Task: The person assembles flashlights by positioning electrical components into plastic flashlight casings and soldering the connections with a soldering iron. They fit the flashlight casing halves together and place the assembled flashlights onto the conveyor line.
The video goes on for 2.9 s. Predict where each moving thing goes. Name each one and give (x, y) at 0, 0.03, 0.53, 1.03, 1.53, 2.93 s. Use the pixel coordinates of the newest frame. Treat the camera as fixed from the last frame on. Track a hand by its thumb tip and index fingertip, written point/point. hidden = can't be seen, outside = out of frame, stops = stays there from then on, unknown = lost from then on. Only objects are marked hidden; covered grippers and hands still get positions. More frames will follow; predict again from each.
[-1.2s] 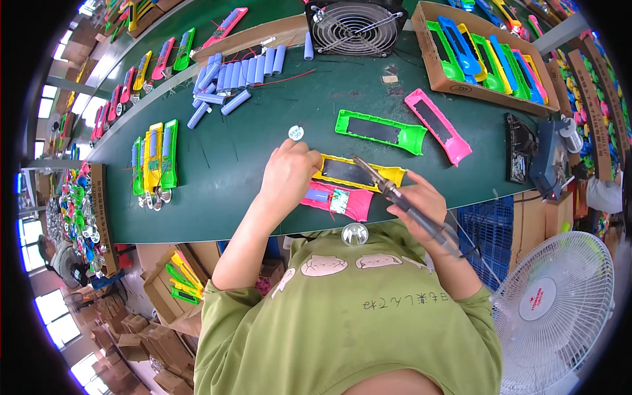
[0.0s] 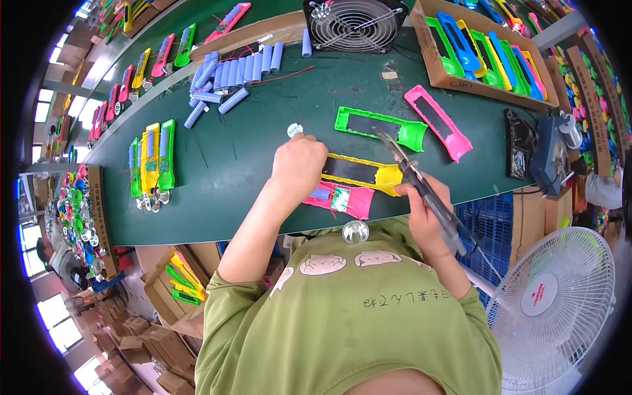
soldering iron: (423, 188) (421, 187) (413, 193) (407, 189) (429, 182) (383, 188)
yellow flashlight casing half: (357, 173) (358, 173) (358, 173) (343, 170) (338, 168) (339, 164)
left hand: (314, 160)/(314, 162) (314, 160)/(314, 162) (322, 166)/(326, 164) (352, 188)/(358, 183) (343, 171)/(344, 170) (336, 182)/(341, 177)
right hand: (406, 189)/(411, 177) (406, 190)/(412, 177) (391, 198)/(406, 174) (382, 195)/(396, 168) (417, 183)/(423, 172) (370, 186)/(376, 164)

